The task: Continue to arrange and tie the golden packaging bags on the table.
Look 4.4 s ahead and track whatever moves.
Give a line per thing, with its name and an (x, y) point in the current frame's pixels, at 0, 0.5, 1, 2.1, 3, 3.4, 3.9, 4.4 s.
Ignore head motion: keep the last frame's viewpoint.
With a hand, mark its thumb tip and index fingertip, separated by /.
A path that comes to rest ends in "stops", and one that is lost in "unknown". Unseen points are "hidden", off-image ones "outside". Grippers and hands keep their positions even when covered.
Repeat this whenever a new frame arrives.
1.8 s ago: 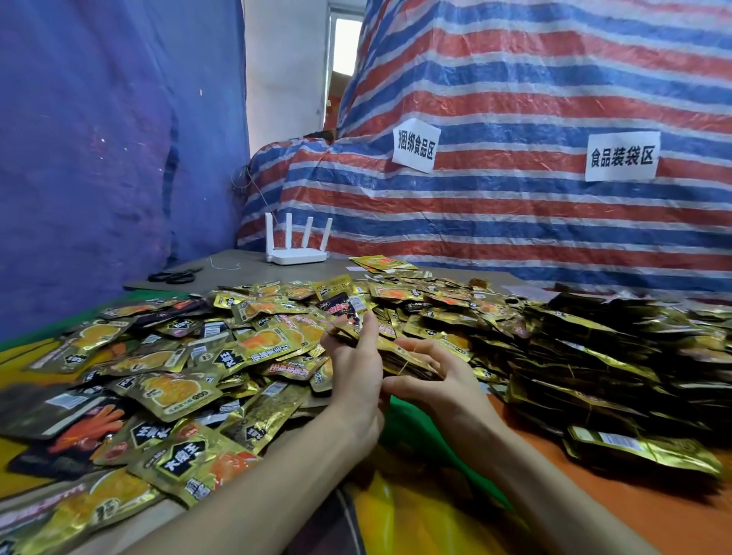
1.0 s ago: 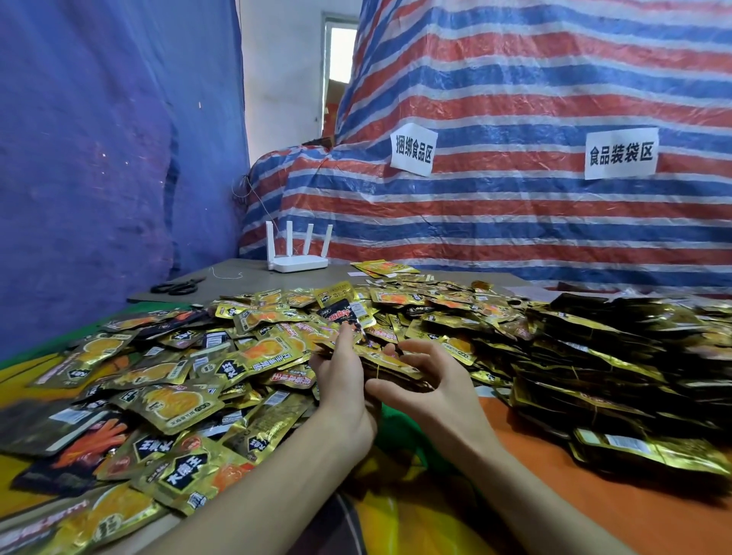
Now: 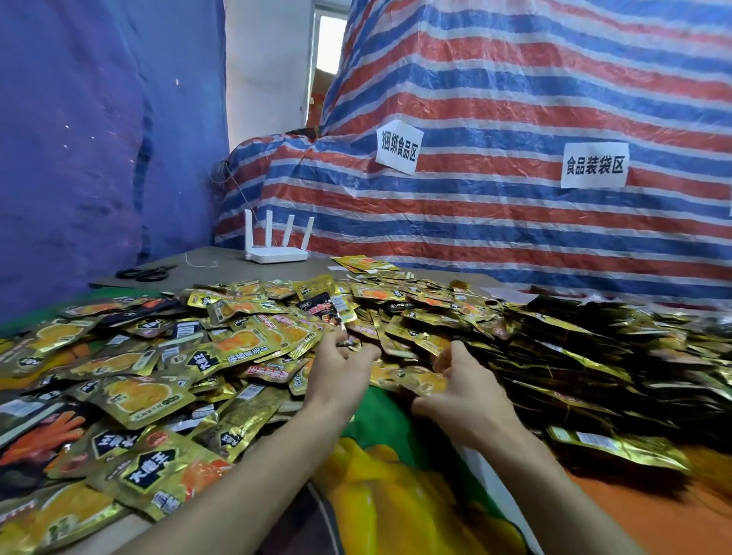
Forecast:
bundle of golden snack bags: (423, 381) (421, 370) (458, 395) stops
bundle of golden snack bags with orange print: hidden hidden (254, 345) (324, 314) (346, 371) (346, 370) (330, 358) (341, 371)
left hand: (380, 339)/(351, 324) (405, 330)/(404, 295) (217, 403)/(217, 328) (277, 277)/(275, 287) (362, 374)/(341, 335) (364, 382)/(354, 345) (343, 353)/(331, 334) (362, 371)/(348, 336)
right hand: (408, 403)/(432, 365) (403, 369)/(434, 336) (266, 361)/(324, 337) (356, 353)/(387, 336) (352, 335)/(371, 322) (386, 307)/(373, 309) (380, 345)/(382, 330) (382, 313)/(333, 326)

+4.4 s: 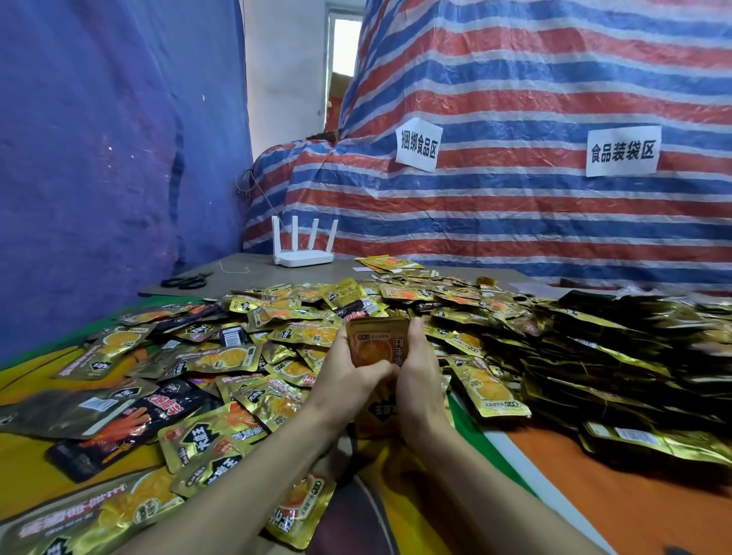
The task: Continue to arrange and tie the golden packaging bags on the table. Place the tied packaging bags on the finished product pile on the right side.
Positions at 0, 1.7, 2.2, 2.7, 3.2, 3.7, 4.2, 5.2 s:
bundle of golden snack bags with orange print: (379, 368) hidden hidden (437, 379) (406, 381) (390, 391) (392, 393) (392, 398)
yellow rubber band: hidden hidden hidden hidden (451, 348) (416, 357) (432, 363) (425, 369)

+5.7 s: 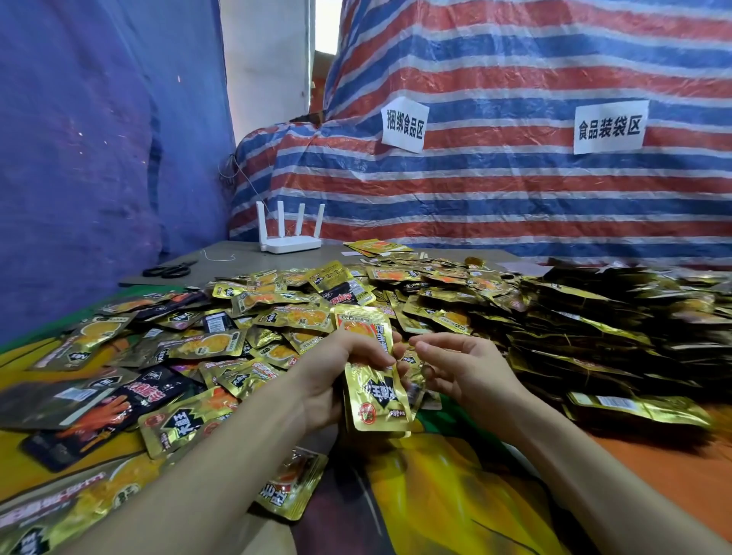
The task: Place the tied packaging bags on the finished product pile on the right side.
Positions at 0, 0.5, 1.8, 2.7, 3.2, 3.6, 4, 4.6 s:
bundle of golden snack bags with orange print: (373, 371) (378, 375) (359, 341) (355, 338) (425, 352) (529, 422) (534, 410) (568, 431)
yellow rubber band: (406, 347) (437, 340) (375, 338) hidden hidden hidden hidden hidden
left hand: (393, 376)/(412, 350) (400, 376)/(413, 359) (367, 313)/(382, 323) (357, 303)/(384, 310) (412, 313)/(399, 324) (377, 324)/(371, 333) (344, 324)/(344, 331) (344, 382)/(273, 360)
right hand: (413, 351)/(406, 349) (455, 332)/(437, 314) (349, 383)/(374, 331) (373, 343)/(365, 331) (435, 374)/(432, 372) (533, 438)/(563, 419) (510, 429)/(530, 390) (357, 383)/(393, 383)

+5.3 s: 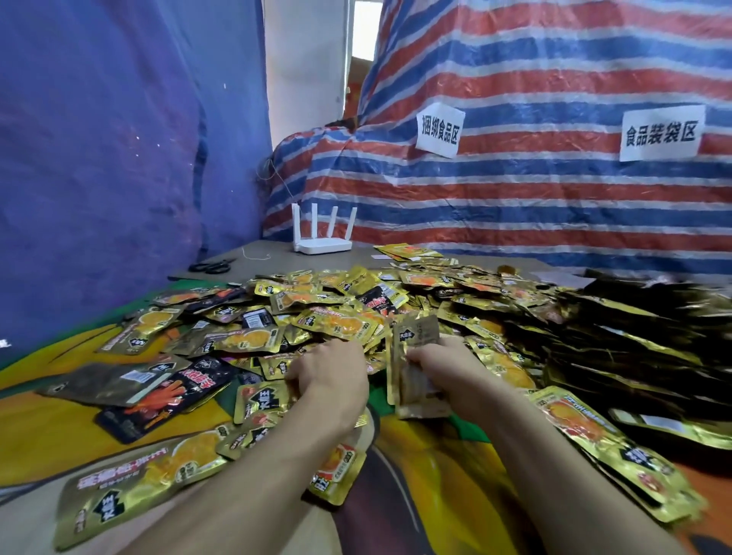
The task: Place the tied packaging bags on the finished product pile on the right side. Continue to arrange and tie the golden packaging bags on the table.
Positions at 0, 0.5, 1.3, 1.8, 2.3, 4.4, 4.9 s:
bundle of golden snack bags with barcode: (415, 366) (405, 342) (414, 346) (401, 329) (395, 341) (430, 385) (403, 353)
left hand: (335, 370)/(338, 362) (353, 327)/(362, 324) (388, 368)/(383, 332) (371, 313)/(382, 303) (421, 341)/(402, 307) (467, 398)/(462, 362) (428, 363)/(442, 347)
right hand: (410, 358)/(402, 360) (407, 333)/(400, 337) (428, 313)/(426, 310) (406, 308)/(405, 302) (419, 305)/(407, 299) outside (449, 330)/(450, 339)

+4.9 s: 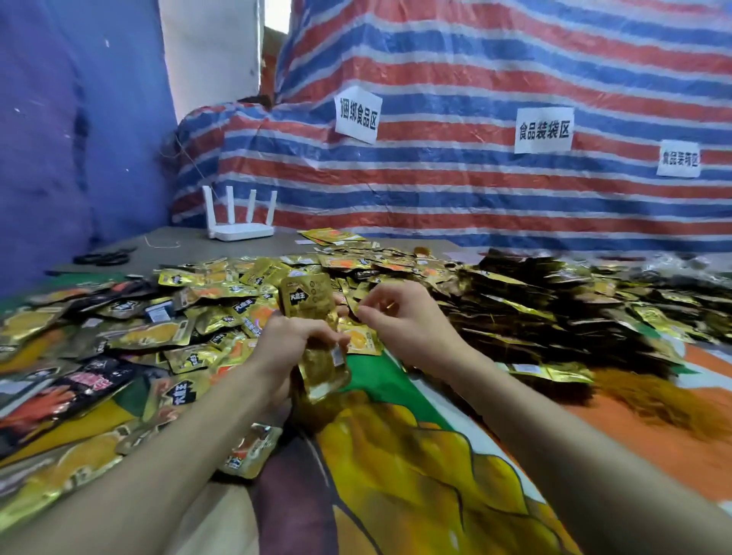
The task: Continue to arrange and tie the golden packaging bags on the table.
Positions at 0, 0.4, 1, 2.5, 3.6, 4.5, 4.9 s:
bundle of golden snack bags with barcode: (313, 332) (296, 335) (311, 338) (281, 304) (276, 310) (279, 311) (289, 310)
yellow rubber band: (353, 307) (330, 327) (367, 306) (321, 314) (314, 312) (321, 315) (329, 312)
left hand: (337, 339)/(348, 323) (317, 343)/(326, 336) (332, 341)/(353, 316) (299, 290)/(311, 287) (283, 292)/(289, 295) (287, 297)/(295, 299) (299, 299)/(306, 298)
right hand: (354, 306)/(356, 315) (332, 324)/(333, 335) (373, 296)/(361, 275) (318, 330)/(304, 306) (278, 347)/(343, 278) (280, 340)/(356, 235) (285, 338)/(355, 239)

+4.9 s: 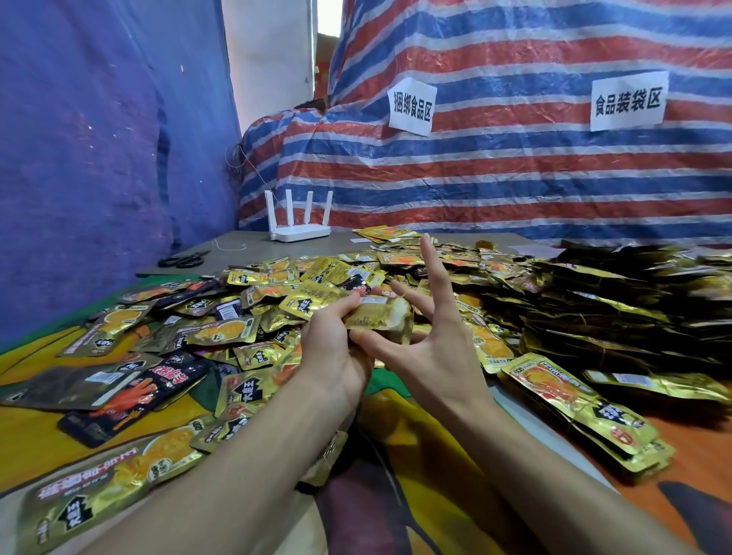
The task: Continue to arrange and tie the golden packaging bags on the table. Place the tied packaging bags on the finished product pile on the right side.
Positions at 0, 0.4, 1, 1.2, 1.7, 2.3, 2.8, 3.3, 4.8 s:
bundle of golden snack bags with barcode: (355, 309) (368, 313) (393, 330) (399, 325) (362, 311) (373, 319) (391, 317) (456, 314) (500, 316)
left hand: (363, 297)/(372, 297) (383, 306)/(397, 303) (407, 315)/(428, 311) (416, 312)/(436, 305) (365, 289)/(398, 304) (411, 324)/(398, 325) (362, 293)/(345, 302) (369, 298)/(370, 300) (327, 334)/(297, 300)
right hand: (352, 339)/(426, 230) (369, 352)/(414, 267) (445, 311)/(421, 310) (429, 306)/(426, 315) (393, 332)/(401, 331) (392, 349)/(394, 335) (405, 335)/(407, 320) (443, 296)/(465, 288) (346, 363)/(363, 344)

